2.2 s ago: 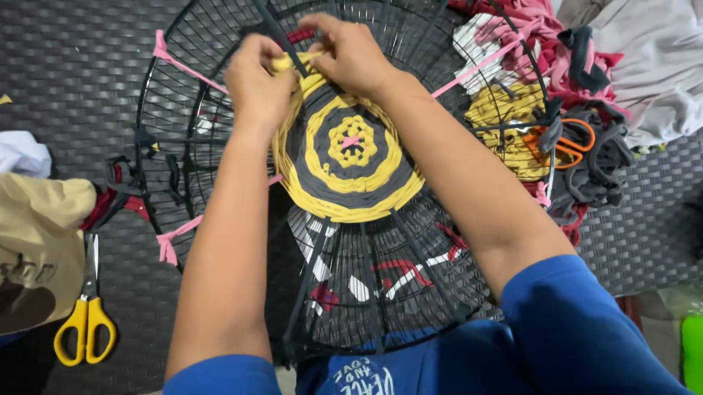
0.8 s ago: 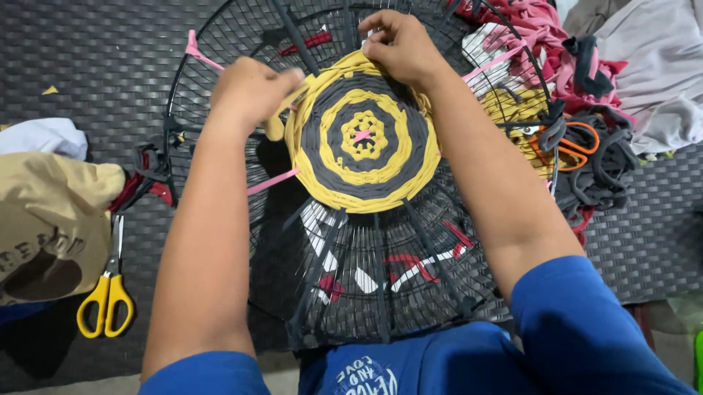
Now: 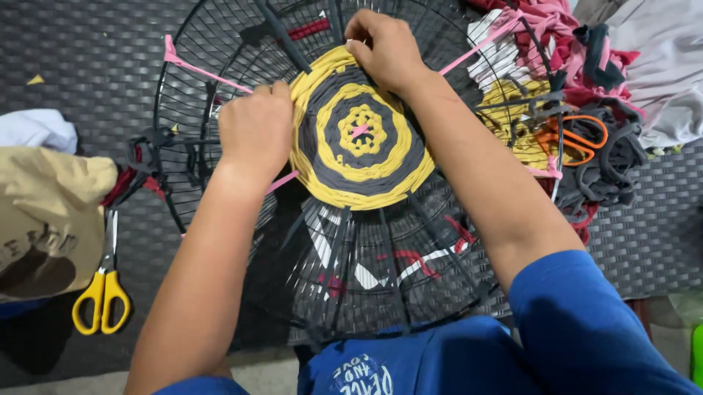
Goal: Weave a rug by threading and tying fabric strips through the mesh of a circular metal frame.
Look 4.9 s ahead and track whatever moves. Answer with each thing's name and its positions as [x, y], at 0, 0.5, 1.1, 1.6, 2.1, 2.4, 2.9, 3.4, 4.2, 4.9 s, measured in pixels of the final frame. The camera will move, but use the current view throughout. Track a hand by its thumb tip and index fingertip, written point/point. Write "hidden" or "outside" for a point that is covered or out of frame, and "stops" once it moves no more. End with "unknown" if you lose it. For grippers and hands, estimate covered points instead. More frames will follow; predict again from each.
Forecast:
yellow fabric strip: [297, 88] [279, 112] [274, 113] [282, 141] [312, 146] [312, 157] [321, 167] [321, 191] [297, 171] [330, 193]
left hand: [279, 109]/[275, 102] [261, 97]/[260, 101] [251, 115]/[251, 115] [281, 104]/[283, 109] [273, 97]/[266, 96] [278, 112]/[276, 110] [282, 121]/[284, 124] [285, 122]/[285, 127] [292, 135]/[288, 128] [289, 136]/[288, 127]
right hand: [354, 47]/[351, 38] [285, 133]/[270, 90] [273, 163]/[271, 139] [286, 189]/[284, 181] [355, 170]/[341, 159] [353, 189]/[337, 177] [367, 198]/[344, 178] [356, 216]/[344, 210] [309, 212]/[315, 207] [378, 207]/[375, 199]

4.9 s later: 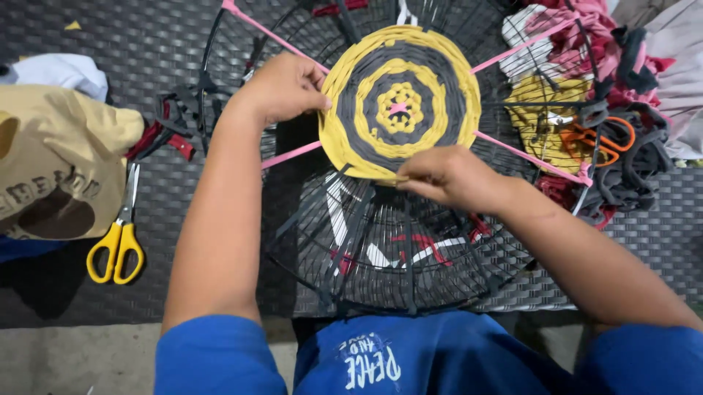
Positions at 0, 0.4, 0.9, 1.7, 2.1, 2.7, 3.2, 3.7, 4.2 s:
yellow fabric strip: [357, 168] [358, 167] [377, 178] [403, 145] [407, 143] [390, 147] [361, 153] [363, 154] [369, 155]
left hand: [321, 105]/[322, 96] [328, 125]/[309, 140] [313, 141]/[303, 138] [399, 142]/[407, 138] [407, 139]/[416, 138] [393, 153]/[389, 150] [366, 160]/[362, 157] stops
right hand: [405, 187]/[403, 178] [394, 186]/[383, 173] [419, 194]/[416, 187] [424, 149]/[423, 123] [424, 145]/[422, 105] [478, 119]/[474, 107] [583, 105]/[588, 96] [612, 70]/[611, 68] [537, 92]/[536, 80]

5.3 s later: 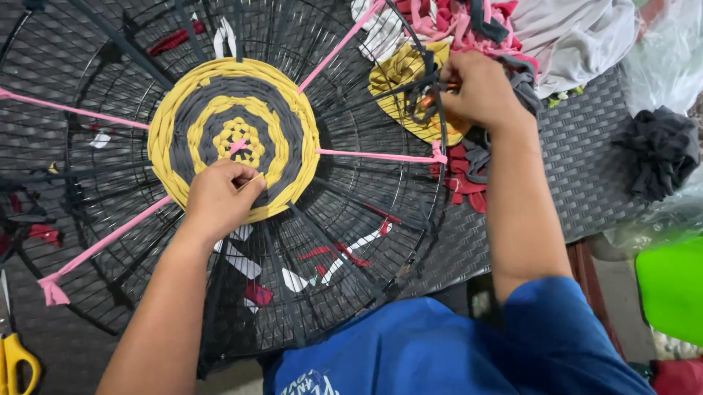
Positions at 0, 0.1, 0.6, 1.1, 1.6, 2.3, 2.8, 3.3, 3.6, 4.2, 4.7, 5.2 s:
yellow fabric strip: [254, 178] [255, 176] [256, 179] [254, 179] [255, 177] [257, 177] [257, 175] [260, 176] [259, 176] [260, 171] [221, 167] [211, 181]
yellow fabric strip: hidden hidden hidden hidden hidden hidden [430, 104] [432, 112] [434, 107] [463, 75] [374, 135] [357, 136]
orange-handled scissors: [435, 97] [436, 99] [445, 110] [478, 76] [521, 72] [459, 69] stops
left hand: [258, 184]/[254, 184] [258, 183]/[255, 184] [259, 185]/[255, 185] [257, 185]/[253, 184] [258, 183]/[256, 184] [263, 185]/[259, 181] [262, 185]/[258, 181] [266, 184]/[261, 181] [265, 183]/[260, 182] [264, 178]/[264, 178] [218, 145]/[221, 141] [202, 153]/[206, 143]
right hand: [442, 98]/[448, 74] [432, 112]/[445, 84] [455, 122]/[454, 70] [488, 78]/[507, 46] [557, 62]/[579, 52] [438, 136]/[444, 121] [426, 115]/[434, 112] [422, 125]/[432, 115] [425, 117]/[435, 110] [474, 68]/[464, 64] [230, 149]/[216, 138] [217, 149]/[216, 147]

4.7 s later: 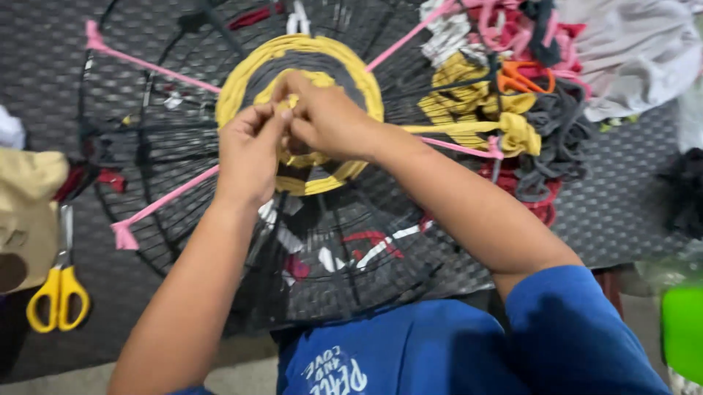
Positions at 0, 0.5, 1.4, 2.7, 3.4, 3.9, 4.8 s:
yellow fabric strip: [281, 137] [267, 150] [280, 138] [282, 161] [313, 148] [316, 117] [286, 123]
yellow fabric strip: [434, 128] [417, 127] [403, 141] [446, 132] [456, 137] [356, 123] [397, 83]
left hand: [283, 116]/[286, 113] [266, 121]/[269, 113] [280, 130]/[282, 120] [298, 111]/[297, 107] [319, 106]/[324, 108] [315, 118]/[309, 112] [290, 112]/[284, 103]
right hand: [294, 121]/[283, 108] [282, 119]/[280, 117] [292, 116]/[295, 108] [323, 123]/[327, 121] [331, 112]/[331, 110] [378, 86]/[374, 83] [486, 22]/[489, 30]

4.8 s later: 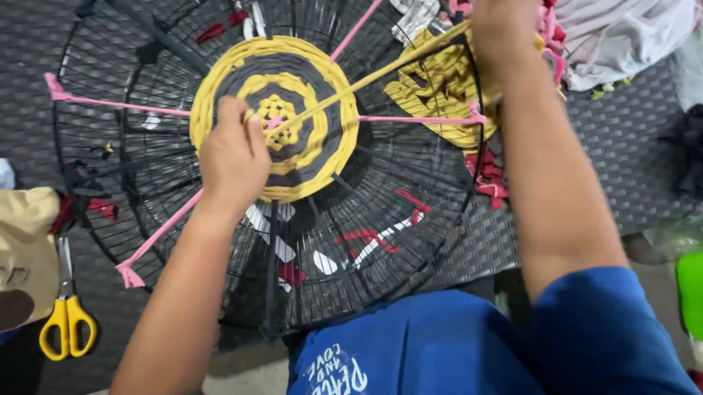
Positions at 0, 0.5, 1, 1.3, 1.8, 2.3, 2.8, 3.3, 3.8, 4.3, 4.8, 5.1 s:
yellow fabric strip: [259, 137] [313, 168] [295, 162] [317, 114] [296, 145] [300, 151] [317, 151] [300, 169] [279, 170] [277, 175] [297, 176] [292, 178]
yellow fabric strip: [368, 79] [332, 105] [306, 128] [331, 86] [317, 150] [327, 158] [336, 161] [334, 159] [324, 130] [300, 64] [351, 116] [320, 82]
left hand: [261, 125]/[253, 117] [297, 86]/[295, 82] [265, 79]/[262, 78] [318, 111]/[314, 101] [302, 110]/[302, 104] [303, 109]/[304, 104] [321, 128]/[323, 117] [305, 106]/[311, 109] [304, 81]/[305, 68] [213, 76]/[219, 81] [331, 81]/[330, 63] [273, 51]/[285, 45]
right hand: [451, 2]/[456, 9] [333, 61]/[320, 29] [323, 118]/[328, 156] [336, 66]/[321, 67] [335, 75]/[320, 64] [317, 112]/[315, 101] [323, 114]/[326, 103] [322, 119]/[323, 111] [339, 92]/[341, 83] [371, 60]/[379, 53] [353, 83]/[359, 73] [345, 84]/[352, 76]

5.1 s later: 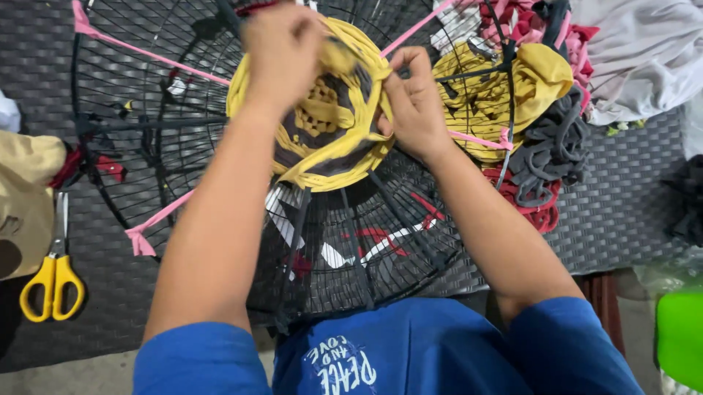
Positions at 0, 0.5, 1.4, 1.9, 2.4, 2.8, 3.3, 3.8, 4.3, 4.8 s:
yellow fabric strip: [313, 162] [304, 151] [304, 148] [294, 156] [295, 149] [297, 143] [297, 143] [325, 120] [322, 126] [319, 121]
yellow fabric strip: [357, 71] [353, 103] [336, 60] [323, 47] [317, 48] [316, 47] [313, 51] [312, 50] [313, 50] [318, 48]
left hand: [315, 32]/[328, 29] [349, 77]/[367, 65] [342, 16]/[347, 15] [324, 98]/[353, 61] [319, 92]/[308, 84] [323, 100]/[327, 90] [319, 107]/[327, 98] [318, 103]/[323, 94] [323, 115]/[323, 89] [321, 106]/[312, 100]
right hand: [382, 77]/[389, 70] [378, 87]/[376, 71] [350, 114]/[342, 108] [353, 105]/[352, 94] [336, 105]/[338, 97] [340, 110]/[342, 101] [346, 104]/[343, 104] [340, 114]/[341, 98] [344, 113]/[339, 77] [343, 106]/[339, 99]

